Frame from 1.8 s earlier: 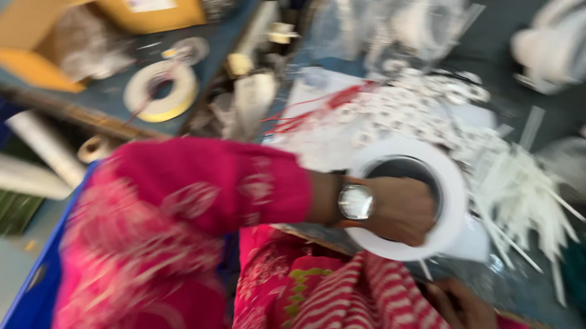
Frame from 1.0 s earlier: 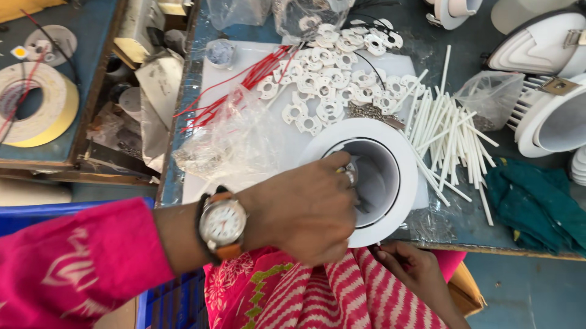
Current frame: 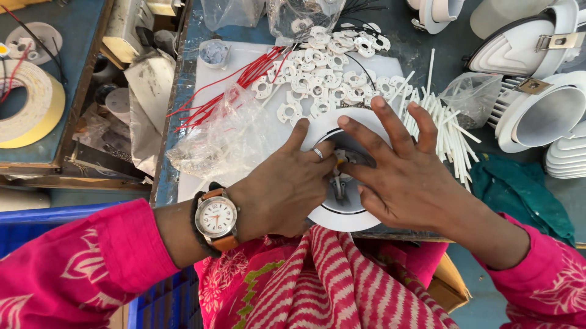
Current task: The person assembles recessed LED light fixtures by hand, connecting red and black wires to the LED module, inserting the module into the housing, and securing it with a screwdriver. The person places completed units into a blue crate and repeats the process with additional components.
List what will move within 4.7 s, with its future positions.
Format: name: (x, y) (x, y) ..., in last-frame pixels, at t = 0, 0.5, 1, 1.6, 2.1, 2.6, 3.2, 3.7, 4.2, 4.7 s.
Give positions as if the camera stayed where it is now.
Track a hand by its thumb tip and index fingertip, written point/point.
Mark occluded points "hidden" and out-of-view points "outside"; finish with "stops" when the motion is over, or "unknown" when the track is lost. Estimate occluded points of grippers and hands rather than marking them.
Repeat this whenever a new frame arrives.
white downlight housing with wired yellow LED: (353, 170) (351, 166) (352, 167) (354, 166) (356, 170) (351, 170) (336, 175) stops
small black wire clamp: hidden hidden hidden hidden hidden hidden hidden hidden (414, 156) (433, 164)
left hand: (299, 217)/(301, 190) (302, 199)/(302, 191) (302, 196)/(299, 191) (297, 203)/(295, 194) (302, 203)/(297, 195) (309, 197)/(303, 193) (337, 235)/(334, 187) (292, 168)/(289, 153) (396, 163)/(411, 145) (426, 187)/(427, 187)
right hand: (360, 187)/(349, 170) (356, 185)/(352, 178) (355, 180)/(353, 170) (357, 179)/(347, 162) (340, 208)/(343, 170) (342, 205)/(339, 174) (450, 137)/(459, 127) (406, 164)/(407, 158) (414, 155)/(413, 148) (440, 177)/(437, 167)

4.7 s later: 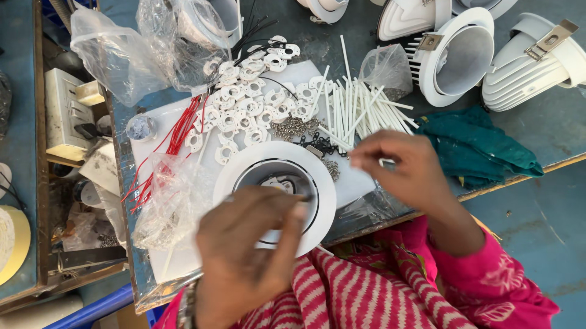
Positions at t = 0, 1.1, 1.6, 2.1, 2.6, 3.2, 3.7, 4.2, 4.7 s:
small black wire clamp: (348, 156) (263, 111) (263, 112) (264, 110) (266, 111) (261, 108) (255, 111) (262, 113) (263, 110)
left hand: (296, 207)/(296, 207) (259, 114)/(261, 117) (261, 117)/(262, 120) (257, 112)/(260, 114) (261, 112)/(263, 113) (261, 114)/(254, 106) (248, 112)/(251, 109) (256, 114)/(260, 110) (256, 114)/(259, 110)
right hand: (358, 166)/(353, 157) (291, 114)/(289, 110) (280, 110)/(285, 107) (280, 109)/(276, 107) (277, 112)/(273, 109) (275, 110)/(270, 106) (280, 102)/(278, 98) (282, 113)/(272, 108) (276, 112)/(274, 109)

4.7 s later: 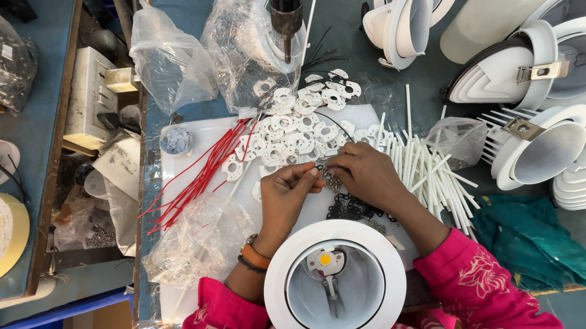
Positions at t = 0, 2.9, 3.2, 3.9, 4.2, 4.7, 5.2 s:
white downlight housing with wired yellow LED: (335, 283) outside (343, 313) (350, 296) (348, 298) (349, 303) (345, 306)
green electric screwdriver: (287, 18) outside (339, 78) (537, 293) (519, 281) (509, 275) (500, 283)
left hand: (314, 173)/(316, 166) outside outside (328, 322)/outside (331, 321)/outside (335, 322)/outside (339, 317)/(335, 325)
right hand: (334, 172)/(332, 167) (279, 6)/outside unknown

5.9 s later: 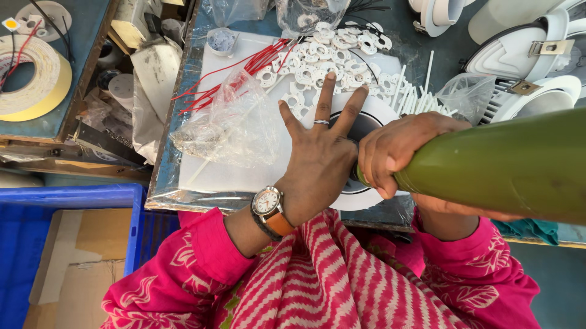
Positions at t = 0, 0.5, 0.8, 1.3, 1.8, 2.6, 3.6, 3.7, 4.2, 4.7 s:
green electric screwdriver: (481, 164) (493, 109) (477, 103) (480, 108) (482, 113) (491, 158) (534, 115) (512, 125) (464, 135) (457, 155)
small black wire clamp: hidden (341, 170) (340, 167) (343, 168) (344, 168) hidden (345, 172) (343, 169) (336, 164) (334, 160)
left hand: (344, 163)/(346, 164) (347, 213)/(319, 180) (343, 222)/(320, 180) (347, 220)/(327, 172) (349, 222)/(328, 182) (351, 219)/(348, 161) (349, 204)/(326, 179) (346, 199)/(324, 179) (330, 201)/(318, 178) (341, 201)/(321, 175)
right hand: (486, 183)/(398, 163) outside/(461, 102) (583, 149)/(438, 114) (585, 154)/(443, 116) (585, 162)/(444, 122) (471, 225)/(367, 158) outside/(461, 113) outside/(464, 128) outside/(449, 131) (544, 220)/(417, 147)

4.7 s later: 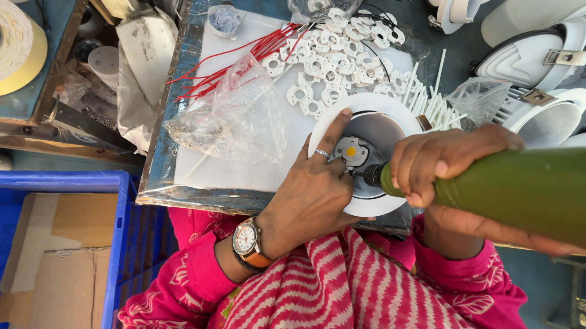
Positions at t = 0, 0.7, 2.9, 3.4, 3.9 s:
white downlight housing with wired yellow LED: (366, 154) (363, 160) outside outside outside
green electric screwdriver: (494, 187) (526, 101) hidden hidden hidden
left hand: (357, 215)/(337, 187) (359, 212)/(336, 187) outside outside outside
right hand: (582, 264)/(452, 174) outside/(492, 83) unknown

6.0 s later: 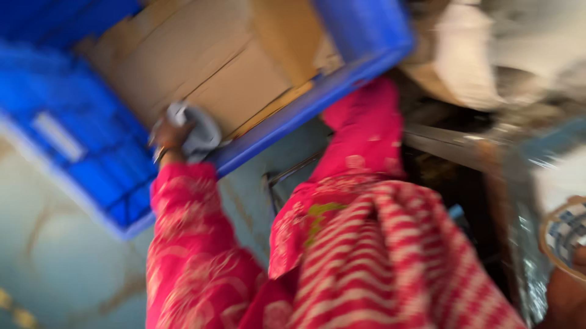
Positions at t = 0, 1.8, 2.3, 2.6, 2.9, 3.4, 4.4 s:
white finned downlight housing without LED: hidden hidden outside outside (581, 320) outside outside
left hand: (206, 115)/(163, 92) (515, 315)/outside outside outside (538, 318)/outside outside outside

